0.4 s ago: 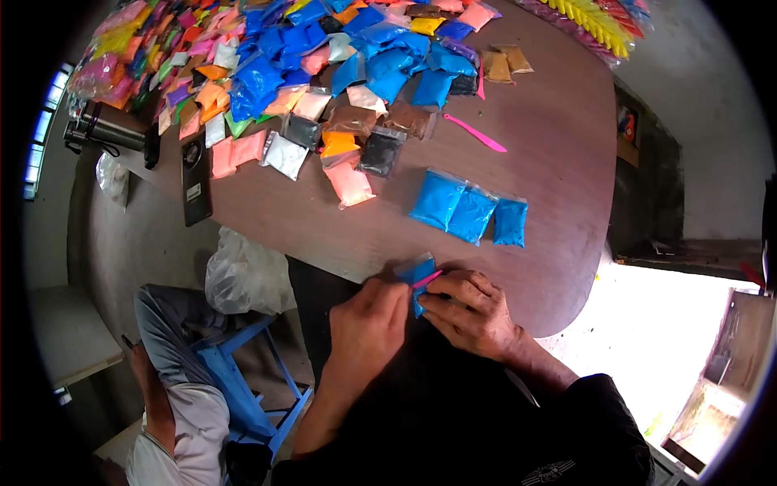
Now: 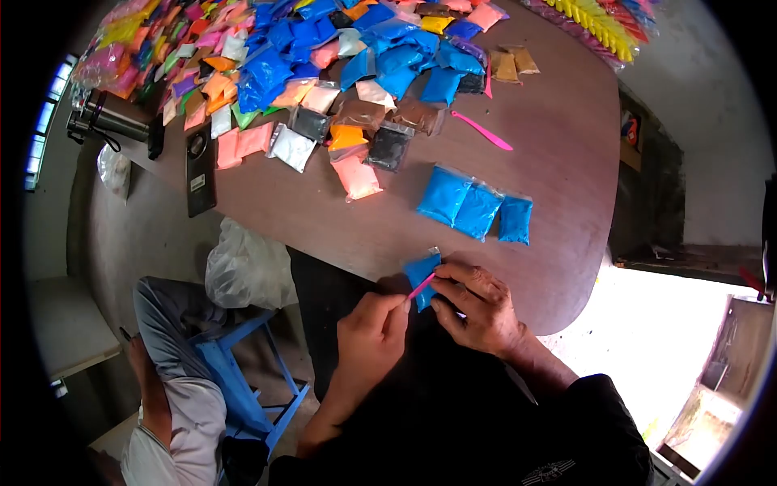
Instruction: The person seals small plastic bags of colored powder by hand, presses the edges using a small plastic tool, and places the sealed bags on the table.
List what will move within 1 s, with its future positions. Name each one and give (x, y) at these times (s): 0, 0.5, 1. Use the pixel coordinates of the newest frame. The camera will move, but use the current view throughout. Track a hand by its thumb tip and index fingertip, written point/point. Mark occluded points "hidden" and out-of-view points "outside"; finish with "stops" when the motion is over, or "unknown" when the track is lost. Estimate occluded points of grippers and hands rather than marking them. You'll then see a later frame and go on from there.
pink plastic tool: (420, 287) (391, 277) (382, 289)
left hand: (401, 300)/(397, 296) (384, 293)/(378, 290) (378, 310)/(371, 306)

